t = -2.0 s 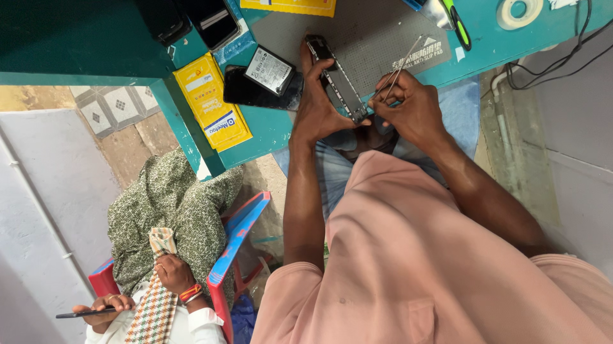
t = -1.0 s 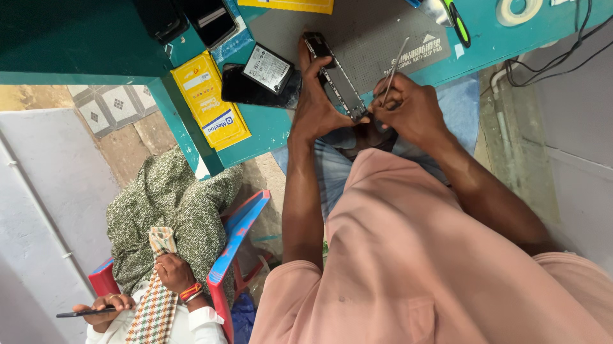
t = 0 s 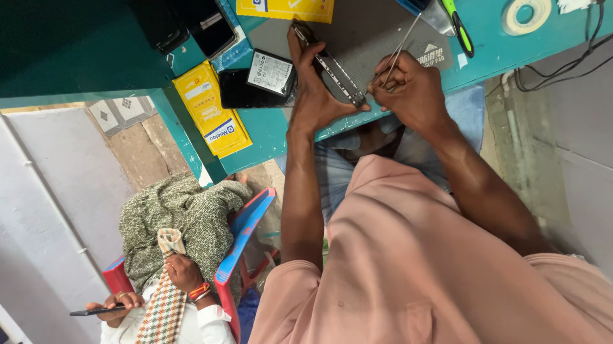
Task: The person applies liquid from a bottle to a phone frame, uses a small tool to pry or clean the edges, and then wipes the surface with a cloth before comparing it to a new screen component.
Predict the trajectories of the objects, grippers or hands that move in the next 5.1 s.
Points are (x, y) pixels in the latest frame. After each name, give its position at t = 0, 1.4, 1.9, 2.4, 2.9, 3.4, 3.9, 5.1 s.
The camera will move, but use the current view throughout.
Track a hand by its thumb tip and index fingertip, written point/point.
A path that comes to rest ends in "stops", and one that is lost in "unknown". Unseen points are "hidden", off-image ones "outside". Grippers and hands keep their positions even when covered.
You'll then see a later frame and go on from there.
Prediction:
metal tweezers: (400, 48) (395, 53) (393, 52) (390, 88) (440, 66) (448, 58) (418, 110) (398, 71)
right hand: (371, 87)/(379, 75) (369, 90)/(376, 75) (374, 93)/(376, 78) (377, 91)/(379, 82) (394, 86)/(402, 81) (403, 80)/(414, 67) (419, 91)/(409, 84) (364, 95)/(370, 85)

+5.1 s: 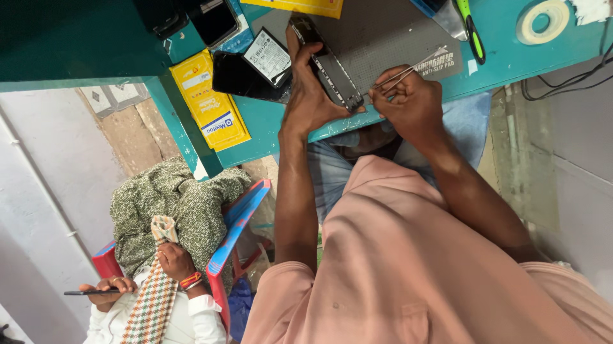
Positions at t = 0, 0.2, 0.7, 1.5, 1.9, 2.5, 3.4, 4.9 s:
phone frame: (327, 63) (327, 63) (327, 63) (326, 65) (326, 64) (326, 64) (324, 67) (314, 108)
metal tweezers: (409, 71) (408, 71) (405, 70) (408, 63) (407, 60) (410, 58) (422, 70) (404, 88)
left hand: (365, 113)/(317, 43) (363, 112)/(317, 45) (364, 114)/(316, 43) (365, 113)/(317, 45) (363, 115)/(316, 43) (363, 113)/(316, 46) (364, 102)/(313, 53) (333, 130)/(305, 112)
right hand: (372, 93)/(379, 83) (371, 91)/(378, 83) (370, 90)/(375, 81) (370, 93)/(374, 84) (372, 94)/(377, 83) (373, 95)/(377, 85) (384, 93)/(389, 81) (393, 81)/(393, 72)

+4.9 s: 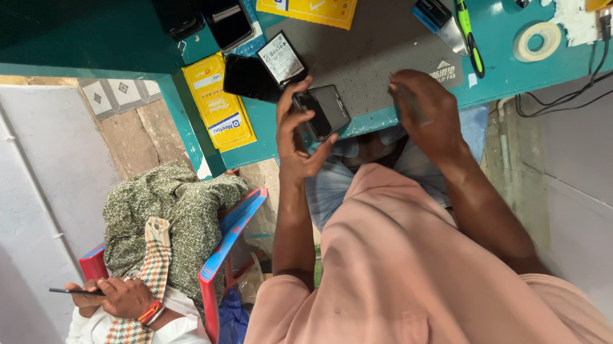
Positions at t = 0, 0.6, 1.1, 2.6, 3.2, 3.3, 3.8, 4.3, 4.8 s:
metal tweezers: (406, 99) (386, 77) (373, 61) (413, 43) (409, 45) (407, 45) (390, 53) (384, 65) (381, 62)
right hand: (396, 93)/(396, 84) (359, 90)/(362, 76) (343, 81)/(350, 71) (371, 75)/(389, 50) (377, 68)/(389, 47) (376, 68)/(388, 50) (355, 82)/(365, 66) (351, 81)/(365, 67) (347, 81)/(364, 67)

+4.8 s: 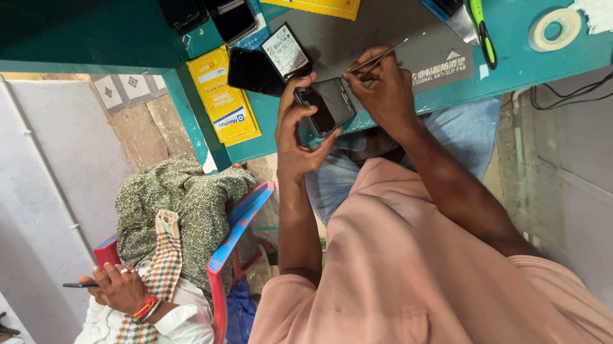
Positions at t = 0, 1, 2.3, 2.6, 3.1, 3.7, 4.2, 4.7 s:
phone frame: (326, 106) (324, 107) (326, 108) (323, 107) (323, 107) (324, 104) (300, 115) (288, 107)
metal tweezers: (383, 54) (379, 54) (381, 57) (385, 67) (387, 65) (411, 55) (404, 26) (396, 31)
left hand: (341, 127)/(314, 106) (340, 127)/(312, 108) (344, 129)/(318, 106) (342, 128)/(318, 105) (343, 127)/(317, 105) (339, 129)/(313, 110) (289, 145)/(237, 105) (248, 109)/(262, 58)
right hand: (347, 74)/(365, 59) (346, 73)/(362, 58) (353, 91)/(366, 72) (356, 99)/(370, 80) (359, 103)/(371, 84) (373, 87)/(389, 63) (402, 66)/(412, 48) (417, 55)/(426, 37)

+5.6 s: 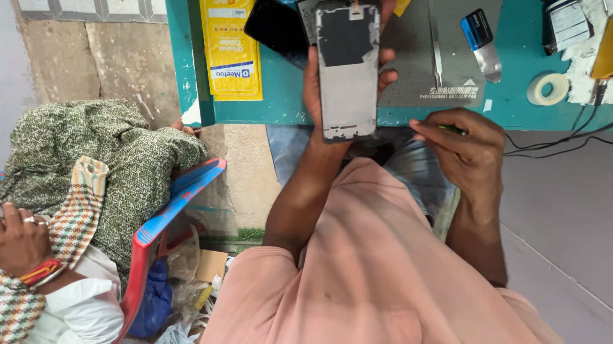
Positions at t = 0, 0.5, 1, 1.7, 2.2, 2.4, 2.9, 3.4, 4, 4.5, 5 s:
phone frame: (348, 72) (349, 72) (353, 76) (367, 93) (360, 90) (378, 99) (378, 110) (357, 113) (379, 83) (361, 91) (356, 95)
green and black brush: (436, 128) (406, 128) (406, 121) (411, 113) (386, 138) (408, 99) (410, 97) (398, 111) (419, 124) (396, 127) (392, 138)
left hand: (307, 51)/(357, 32) (310, 53)/(354, 16) (316, 58)/(365, 22) (344, 78)/(381, 29) (336, 75)/(374, 27) (352, 86)/(395, 40) (351, 94)/(397, 45) (329, 94)/(379, 46) (353, 64)/(399, 32) (339, 73)/(385, 36) (330, 72)/(376, 29)
right hand: (417, 131)/(412, 118) (416, 129)/(414, 119) (421, 120)/(416, 113) (400, 133)/(412, 107) (384, 158)/(392, 132) (401, 125)/(414, 100) (405, 123)/(420, 93) (396, 138)/(407, 108) (419, 154)/(420, 129) (399, 159)/(403, 133) (398, 164)/(398, 137)

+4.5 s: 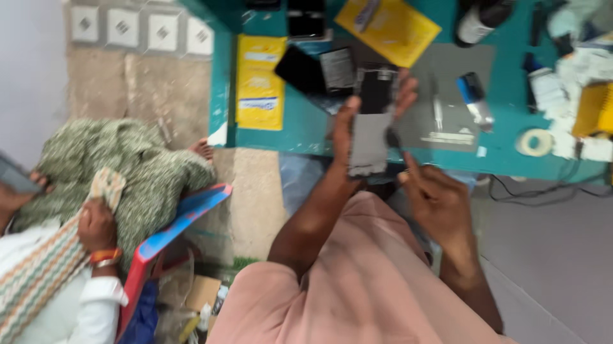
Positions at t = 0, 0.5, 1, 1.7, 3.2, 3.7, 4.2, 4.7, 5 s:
phone frame: (372, 119) (367, 121) (389, 127) (383, 167) (379, 157) (374, 150) (372, 149) stops
green and black brush: (400, 153) (398, 162) (439, 164) (419, 114) (435, 132) (444, 131) (477, 129) (483, 115) (479, 114)
left hand: (355, 101)/(394, 78) (348, 100)/(388, 71) (357, 110)/(389, 65) (360, 140)/(424, 139) (373, 150)/(402, 111) (369, 149)/(395, 104) (366, 145)/(400, 105) stops
right hand: (402, 180)/(407, 156) (401, 185)/(403, 160) (414, 171)/(421, 153) (410, 140)/(407, 131) (443, 144)/(428, 121) (461, 145)/(446, 125) (438, 154)/(412, 146) (438, 136)/(419, 129) (436, 137)/(416, 129)

